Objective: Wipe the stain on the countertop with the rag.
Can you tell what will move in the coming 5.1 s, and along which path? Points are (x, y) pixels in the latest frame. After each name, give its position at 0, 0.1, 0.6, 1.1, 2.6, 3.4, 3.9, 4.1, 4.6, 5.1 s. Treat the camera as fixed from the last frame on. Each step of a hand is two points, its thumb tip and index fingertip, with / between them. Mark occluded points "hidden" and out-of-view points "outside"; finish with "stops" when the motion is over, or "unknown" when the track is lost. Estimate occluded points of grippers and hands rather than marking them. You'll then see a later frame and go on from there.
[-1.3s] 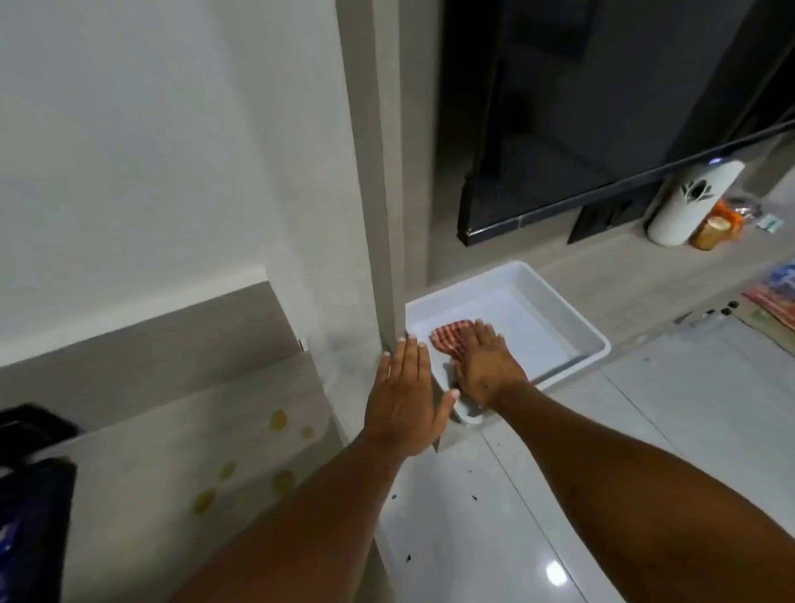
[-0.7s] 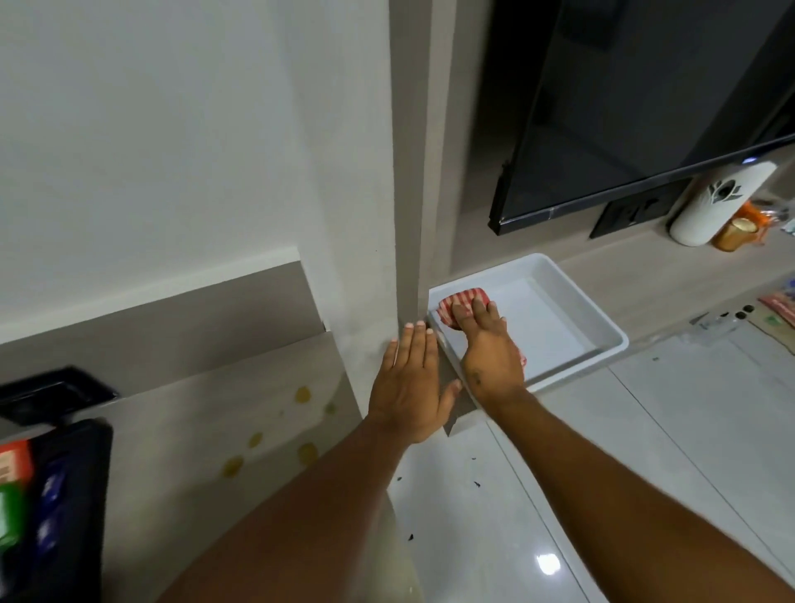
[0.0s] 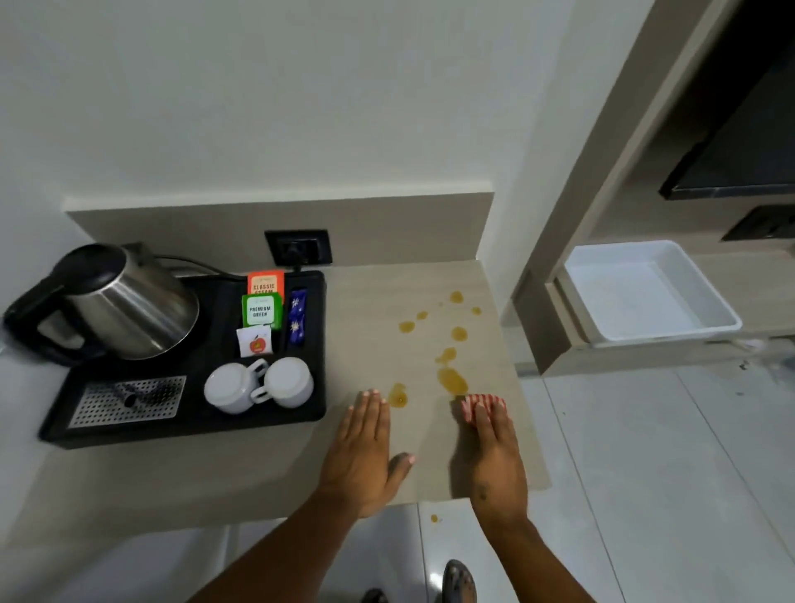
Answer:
red and white checkered rag: (484, 410) (482, 423) (468, 355) (469, 322) (405, 282) (404, 341) (463, 360) (408, 377) (489, 390) (502, 418)
left hand: (411, 451)/(381, 397) (394, 461)/(363, 410) (396, 457)/(364, 403) (396, 449)/(363, 397) (395, 453)/(363, 395) (390, 462)/(353, 406) (373, 476)/(342, 425) (362, 467)/(342, 424) (363, 470)/(344, 427) (365, 472)/(348, 421)
right hand: (469, 449)/(482, 402) (463, 440)/(485, 417) (437, 361)/(459, 337) (440, 328)/(462, 310) (387, 299)/(388, 280) (386, 362)/(386, 335) (442, 375)/(451, 347) (387, 402)/(392, 372) (467, 406)/(478, 375) (477, 439)/(493, 406)

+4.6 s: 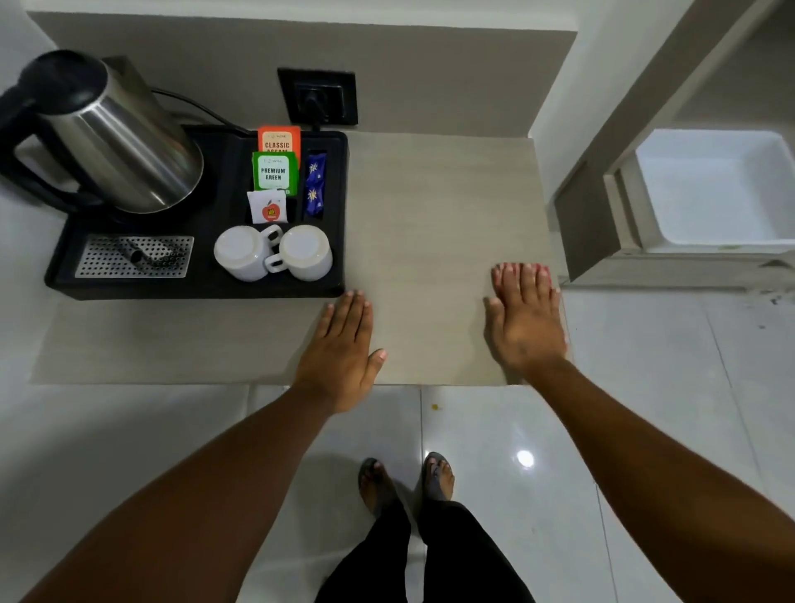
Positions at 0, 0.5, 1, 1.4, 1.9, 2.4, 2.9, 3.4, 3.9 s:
red and white checkered rag: (524, 283) (535, 313) (469, 303) (486, 163) (445, 233) (395, 226) (493, 271) (530, 309) (682, 194)
left hand: (381, 350)/(363, 308) (382, 352)/(367, 302) (385, 352)/(371, 298) (384, 351)/(371, 296) (385, 349)/(371, 294) (388, 350)/(372, 296) (388, 348)/(373, 296) (396, 347)/(376, 296) (624, 242)/(598, 193)
right hand: (497, 298)/(514, 268) (505, 331)/(525, 301) (444, 336)/(454, 297) (464, 178)/(478, 156) (452, 265)/(433, 240) (390, 256)/(383, 222) (463, 283)/(481, 255) (513, 343)/(516, 292) (667, 216)/(672, 185)

